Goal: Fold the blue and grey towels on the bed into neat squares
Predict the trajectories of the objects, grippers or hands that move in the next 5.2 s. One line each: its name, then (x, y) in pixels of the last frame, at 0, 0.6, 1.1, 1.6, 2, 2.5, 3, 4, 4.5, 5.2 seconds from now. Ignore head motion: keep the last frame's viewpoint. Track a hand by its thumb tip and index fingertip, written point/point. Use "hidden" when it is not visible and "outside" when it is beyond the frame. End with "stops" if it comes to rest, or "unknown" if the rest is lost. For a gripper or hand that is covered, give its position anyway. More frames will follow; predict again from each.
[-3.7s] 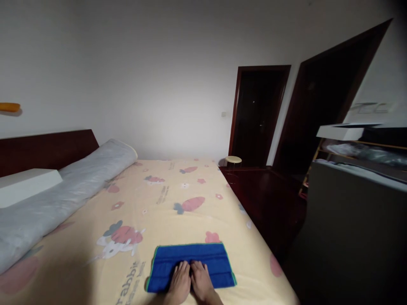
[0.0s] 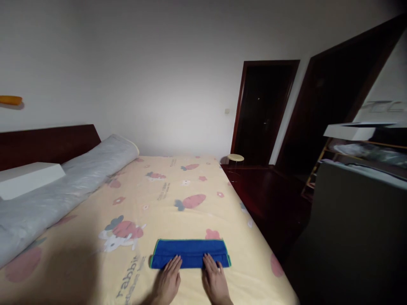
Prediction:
blue towel with green trim: (190, 253) (190, 251) (190, 253) (190, 252) (191, 253) (190, 252) (188, 274) (188, 272) (190, 270) (190, 268)
left hand: (177, 273)/(183, 259) (187, 268)/(191, 257) (157, 257)/(160, 246) (180, 276)/(188, 257) (158, 273)/(168, 255) (152, 262)/(162, 257) (145, 283)/(154, 278) unknown
right hand: (205, 271)/(201, 258) (196, 264)/(193, 258) (222, 257)/(219, 250) (200, 278)/(192, 262) (219, 269)/(216, 256) (223, 263)/(218, 261) unknown

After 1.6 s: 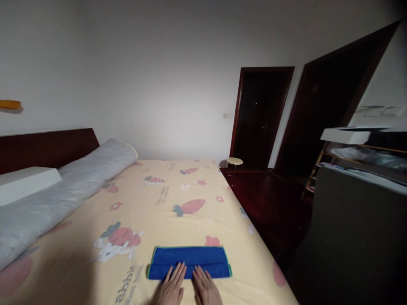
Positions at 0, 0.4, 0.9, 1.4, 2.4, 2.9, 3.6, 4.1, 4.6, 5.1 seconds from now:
blue towel with green trim: (189, 261) (190, 262) (188, 261) (187, 286) (187, 283) (189, 280) (189, 279) (188, 278) (187, 283) (185, 286)
left hand: (179, 287)/(187, 267) (155, 285)/(166, 265) (149, 272)/(160, 267) (142, 296)/(151, 290) unknown
right hand: (200, 289)/(191, 272) (219, 279)/(216, 265) (224, 273)/(218, 271) unknown

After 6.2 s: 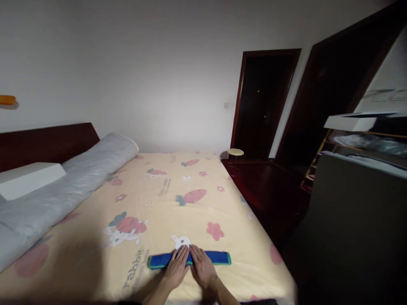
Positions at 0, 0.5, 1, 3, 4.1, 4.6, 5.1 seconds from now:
blue towel with green trim: (190, 258) (190, 258) (190, 258) (204, 257) (245, 234) (247, 188) (253, 227)
left hand: (186, 268)/(190, 249) (172, 263)/(174, 248) (162, 268)/(165, 251) unknown
right hand: (193, 267)/(188, 248) (208, 265)/(206, 247) (219, 265)/(216, 247) (206, 219)/(202, 222) (253, 201)/(244, 199) (260, 181)/(254, 178) (276, 267)/(263, 259)

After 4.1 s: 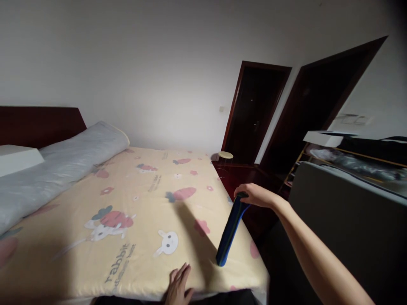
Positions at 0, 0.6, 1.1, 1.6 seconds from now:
blue towel with green trim: (231, 229) (236, 187) (236, 224) (237, 228)
right hand: (242, 199)/(233, 197) (248, 182)/(243, 178) (254, 260)/(243, 253) (253, 267)/(245, 257)

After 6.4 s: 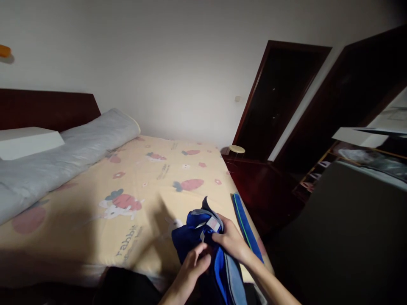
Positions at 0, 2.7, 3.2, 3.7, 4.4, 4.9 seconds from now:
grey towel with white label: (230, 264) (87, 212) (91, 209) (135, 195) (195, 248) (180, 236)
plain royal blue towel: (200, 241) hidden hidden (77, 219) stops
left hand: (206, 255)/(212, 246) (100, 235)/(102, 236) (102, 224)/(101, 227) (167, 196)/(163, 197) (209, 234)/(202, 231) (143, 216)/(147, 210)
right hand: (214, 236)/(205, 223) (238, 275)/(229, 269) (240, 277)/(231, 270) (227, 269)/(221, 267) (217, 241)/(217, 239) (230, 243)/(220, 235)

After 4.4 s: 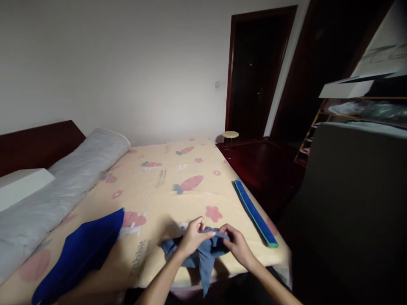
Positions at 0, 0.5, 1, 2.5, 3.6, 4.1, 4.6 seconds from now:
grey towel with white label: (200, 252) (184, 243) (196, 237) (179, 188) (186, 226) (186, 231) (188, 234)
left hand: (212, 234)/(204, 232) (143, 233)/(147, 225) (128, 241)/(125, 244) (106, 185)/(108, 184) (118, 268)/(122, 268) unknown
right hand: (221, 238)/(221, 236) (235, 236)/(224, 231) (247, 222)/(250, 224) (243, 164)/(242, 163) (255, 243)/(249, 244) (259, 250)/(252, 252) unknown

